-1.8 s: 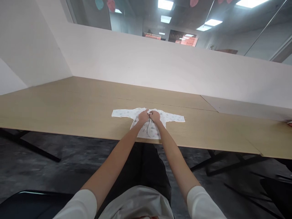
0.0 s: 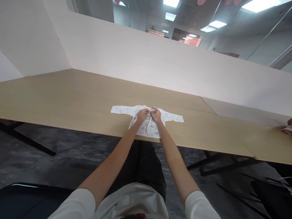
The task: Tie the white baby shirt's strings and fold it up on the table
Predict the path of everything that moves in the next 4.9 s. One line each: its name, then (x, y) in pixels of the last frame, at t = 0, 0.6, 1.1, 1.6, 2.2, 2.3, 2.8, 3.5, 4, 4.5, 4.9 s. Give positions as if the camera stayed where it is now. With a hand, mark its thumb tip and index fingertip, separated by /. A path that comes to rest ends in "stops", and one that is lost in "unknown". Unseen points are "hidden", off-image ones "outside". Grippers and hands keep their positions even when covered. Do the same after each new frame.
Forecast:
right hand: (151, 112)/(151, 108) (152, 111)/(152, 108) (151, 114)/(151, 108) (150, 114)/(151, 110) (152, 113)/(149, 113) (152, 113)/(149, 114) (149, 114)/(150, 112) (148, 118)/(149, 117) (151, 117)/(150, 119) stops

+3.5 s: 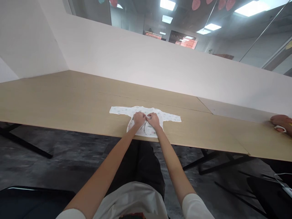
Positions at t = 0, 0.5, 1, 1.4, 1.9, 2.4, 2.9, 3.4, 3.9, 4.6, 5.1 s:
left hand: (143, 116)/(146, 117) (147, 117)/(148, 117) (146, 117)/(149, 117) (146, 116)/(148, 115) (146, 116)/(148, 116) (145, 117)/(146, 117) (144, 122)/(145, 123) (147, 123)/(148, 124) (146, 122)/(147, 122) (145, 123)/(148, 121) (145, 124)/(146, 123)
right hand: (146, 118)/(147, 117) (149, 117)/(148, 119) (151, 117)/(148, 118) (150, 117)/(148, 118) (150, 118)/(148, 118) (150, 118)/(148, 118) (150, 119)/(149, 120) (150, 123)/(148, 119) (150, 122)/(148, 119) (150, 124)/(149, 120) (148, 125)/(146, 124)

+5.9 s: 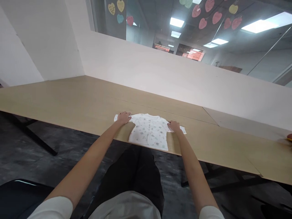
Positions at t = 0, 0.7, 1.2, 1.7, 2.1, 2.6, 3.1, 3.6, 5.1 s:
white patterned baby shirt: (149, 130) (157, 105) (152, 126) (151, 124) (152, 124) (152, 123) (152, 123) (152, 124) (153, 129)
left hand: (131, 117)/(130, 115) (133, 99)/(133, 98) (118, 122)/(122, 122) (112, 119)/(116, 119) (117, 120)/(115, 118) (116, 120)/(115, 119) (116, 120)/(115, 119) (130, 113)/(130, 114) (140, 120)/(141, 119)
right hand: (169, 124)/(170, 124) (180, 110)/(183, 111) (182, 140)/(179, 138) (189, 136)/(187, 133) (189, 132)/(189, 128) (156, 125)/(153, 120) (149, 126)/(147, 121) (127, 168)/(122, 164) (171, 126)/(169, 125)

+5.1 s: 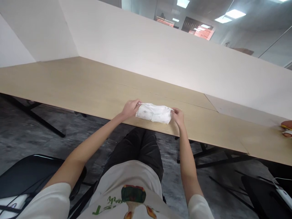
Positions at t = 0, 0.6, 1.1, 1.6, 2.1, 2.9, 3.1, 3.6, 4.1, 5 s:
white patterned baby shirt: (154, 113) (153, 112) (153, 112) (153, 113) (153, 113) (153, 113) (153, 113) (152, 113) (153, 114) (160, 95)
left hand: (141, 104)/(142, 104) (141, 104)/(141, 104) (141, 103)/(142, 103) (142, 105)/(142, 105) (141, 105)/(142, 105) (140, 104)/(141, 106) (140, 102)/(140, 106) (133, 95)/(138, 101) (141, 105)/(141, 105) (146, 71)/(146, 72)
right hand: (172, 111)/(170, 110) (167, 111)/(166, 110) (168, 111)/(167, 110) (167, 111)/(166, 110) (167, 110)/(166, 110) (167, 110)/(166, 111) (168, 110)/(166, 112) (171, 108)/(167, 111) (166, 111)/(166, 111) (185, 82)/(186, 85)

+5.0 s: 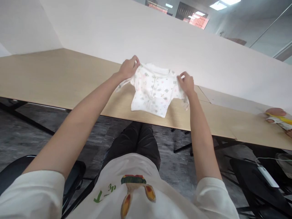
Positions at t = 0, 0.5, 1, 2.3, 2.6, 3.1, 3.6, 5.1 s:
white patterned baby shirt: (153, 89) (148, 108) (148, 109) stops
left hand: (138, 63)/(138, 64) (133, 96)/(131, 93) (117, 93)/(114, 93) (148, 100)/(148, 101) (148, 100)/(148, 100) (149, 100)/(149, 100) (148, 104)/(148, 105) (148, 105)/(149, 103)
right hand: (178, 75)/(179, 78) (169, 104)/(172, 103) unknown

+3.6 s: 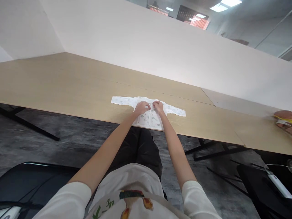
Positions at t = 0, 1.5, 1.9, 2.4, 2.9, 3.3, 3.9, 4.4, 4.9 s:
left hand: (150, 108)/(150, 108) (150, 109)/(151, 107) (149, 113)/(148, 114) (149, 114)/(149, 117) (149, 110)/(152, 111) (147, 102)/(150, 100) (150, 104)/(152, 104) stops
right hand: (154, 104)/(152, 104) (155, 107)/(155, 104) (153, 114)/(151, 111) (153, 115)/(152, 113) (155, 108)/(154, 107) (152, 104)/(152, 105) (158, 103)/(157, 101) (154, 104)/(152, 103) (153, 103)/(151, 105)

